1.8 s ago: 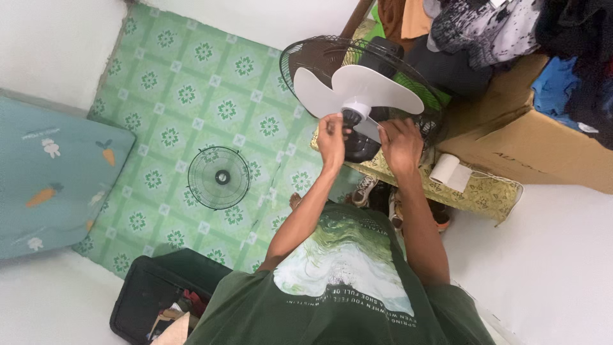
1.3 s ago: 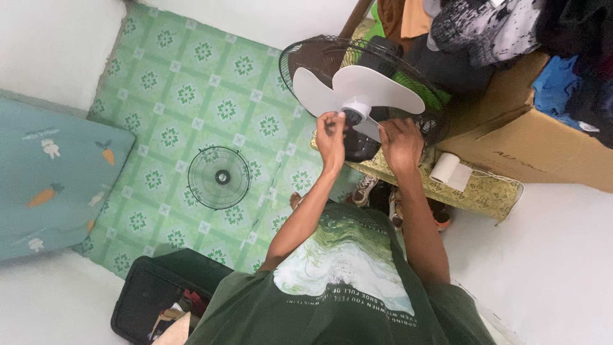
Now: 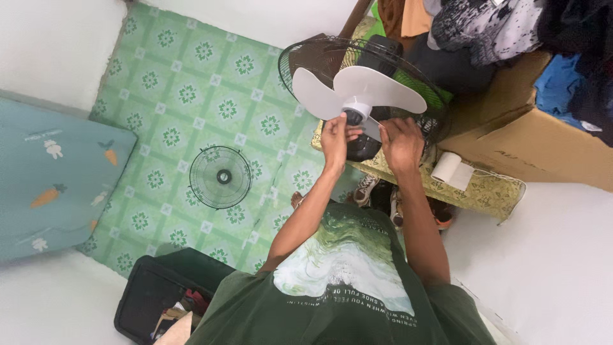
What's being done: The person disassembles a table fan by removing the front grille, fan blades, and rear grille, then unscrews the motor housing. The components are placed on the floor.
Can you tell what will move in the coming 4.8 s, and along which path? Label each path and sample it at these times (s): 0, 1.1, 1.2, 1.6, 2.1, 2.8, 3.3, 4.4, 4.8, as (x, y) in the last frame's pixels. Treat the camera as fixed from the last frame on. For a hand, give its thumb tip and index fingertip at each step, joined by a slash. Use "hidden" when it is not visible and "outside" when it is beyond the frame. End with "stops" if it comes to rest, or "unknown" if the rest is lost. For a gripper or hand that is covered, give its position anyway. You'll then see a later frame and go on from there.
small black blade cap: (352, 117) (352, 121) (352, 122) (352, 119) (353, 122) (353, 122) (353, 123) (323, 144) (325, 145)
left hand: (342, 116)/(346, 120) (360, 127)/(342, 117) (361, 129)/(342, 117) (339, 117)/(351, 124) (365, 131)/(341, 117) (364, 131)/(342, 118) (346, 120)/(346, 122) (329, 155)/(314, 134) (318, 154)/(326, 143)
right hand: (381, 127)/(383, 124) (382, 130)/(384, 126) (382, 129)/(384, 126) (383, 130)/(384, 126) (384, 131)/(386, 128) (384, 131)/(386, 127) (384, 131)/(386, 128) (366, 161)/(370, 149) (355, 161)/(354, 151)

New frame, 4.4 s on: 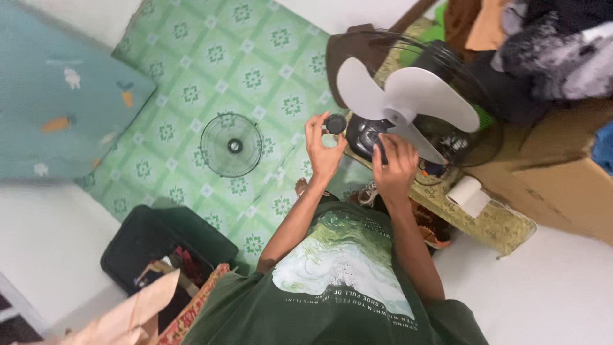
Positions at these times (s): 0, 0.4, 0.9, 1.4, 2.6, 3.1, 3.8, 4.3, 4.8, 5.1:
small black blade cap: (335, 125) (341, 125) (305, 90) (216, 45) (264, 115) (269, 121) (246, 105) stops
left hand: (340, 136)/(328, 112) (328, 133)/(339, 124) (320, 129)/(326, 122) (299, 119)/(282, 110) (296, 146)/(293, 143) (292, 145)/(289, 142) (296, 143)/(293, 138) (306, 123)/(304, 116) (328, 112)/(329, 104) (346, 99)/(343, 81)
right hand: (377, 148)/(382, 137) (365, 147)/(366, 137) (350, 127)/(347, 121) (303, 114)/(305, 106) (299, 133)/(299, 128) (300, 138)/(298, 134) (320, 135)/(322, 133) (320, 133)/(322, 128) (339, 126)/(345, 119) (363, 108)/(376, 99)

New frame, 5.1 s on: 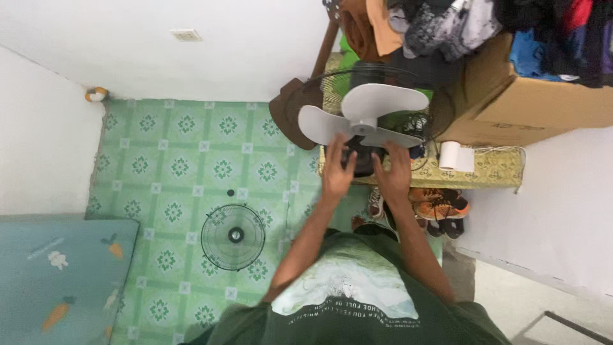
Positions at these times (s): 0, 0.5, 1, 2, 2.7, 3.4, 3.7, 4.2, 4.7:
white three-blade fan propeller: (362, 125) (367, 121) (369, 124) (365, 129) (365, 128) (344, 150) (337, 154) (320, 172) (305, 179)
left hand: (355, 153)/(345, 136) (359, 129)/(346, 105) (364, 135)/(353, 111) (360, 133)/(352, 121) (361, 133)/(354, 121) (339, 153)/(336, 147) (332, 157)/(329, 154) (315, 175)/(315, 177) (273, 188)/(292, 186)
right hand: (374, 155)/(385, 143) (368, 132)/(379, 114) (372, 131)/(380, 117) (385, 137)/(395, 117) (424, 97)/(437, 105) (424, 99)/(440, 105) (434, 108)/(459, 94) (370, 156)/(386, 137) (356, 153)/(353, 141)

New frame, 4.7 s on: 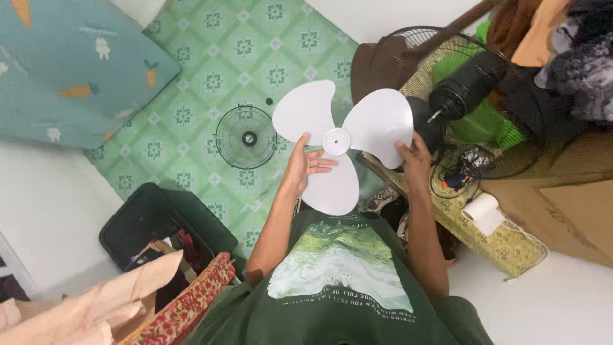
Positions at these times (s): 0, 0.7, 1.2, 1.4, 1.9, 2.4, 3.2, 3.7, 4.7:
white three-blade fan propeller: (336, 142) (320, 142) (320, 147) (316, 163) (313, 139) (324, 116) (317, 124) (271, 34) (271, 34)
left hand: (303, 133)/(321, 143) (282, 141)/(298, 120) (284, 153)/(302, 137) (296, 171)/(308, 166) (297, 157)/(306, 156) (308, 172)/(316, 173) (299, 165)/(305, 165) (300, 166)/(305, 165) (302, 134)/(309, 131)
right hand: (398, 144)/(402, 131) (380, 173)/(382, 173) (377, 170)/(375, 161) (366, 171)/(359, 163) (340, 156)/(341, 156) (333, 137)/(337, 134) (324, 142)/(326, 140) (321, 150)/(319, 152) (342, 140)/(342, 136)

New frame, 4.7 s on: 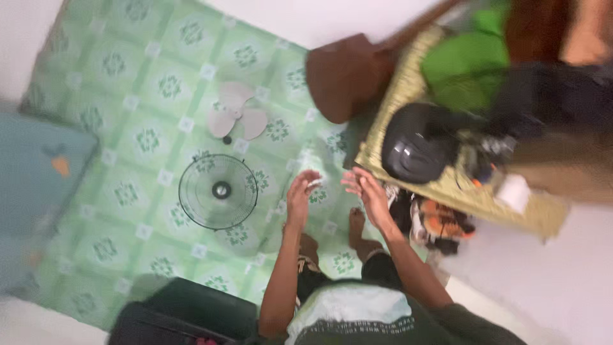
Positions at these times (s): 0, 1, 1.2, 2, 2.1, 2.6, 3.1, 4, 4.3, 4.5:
black rear grille lock nut: (522, 143) (522, 143) (522, 143) (434, 94) (434, 93) (434, 95) (427, 95) stops
left hand: (305, 183)/(310, 172) (427, 172)/(431, 158) (428, 148)/(427, 133) (453, 102)/(416, 96) (451, 102)/(417, 98) (449, 104)/(419, 103) (444, 93)/(418, 102) (450, 102)/(420, 96) (449, 103)/(417, 99) (439, 99)/(411, 99)
right hand: (363, 178)/(354, 169) (485, 174)/(470, 157) (476, 155)/(460, 139) (497, 152)/(511, 137) (537, 151)/(576, 144) (555, 140)/(571, 125) (552, 140)/(561, 123) (552, 139)/(562, 124) (547, 141)/(556, 125) (556, 141)/(567, 124)

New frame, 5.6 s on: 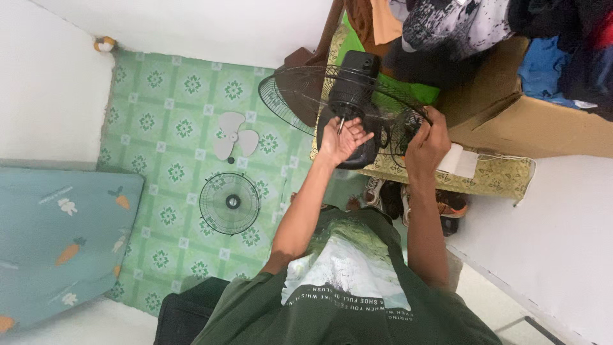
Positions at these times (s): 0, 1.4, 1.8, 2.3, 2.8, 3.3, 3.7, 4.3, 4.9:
left hand: (339, 116)/(360, 122) (335, 110)/(352, 121) (353, 112)/(337, 113) (332, 109)/(347, 121) (352, 113)/(329, 108) (329, 104)/(348, 119) (352, 112)/(328, 106) (334, 102)/(337, 112) (337, 108)/(338, 117)

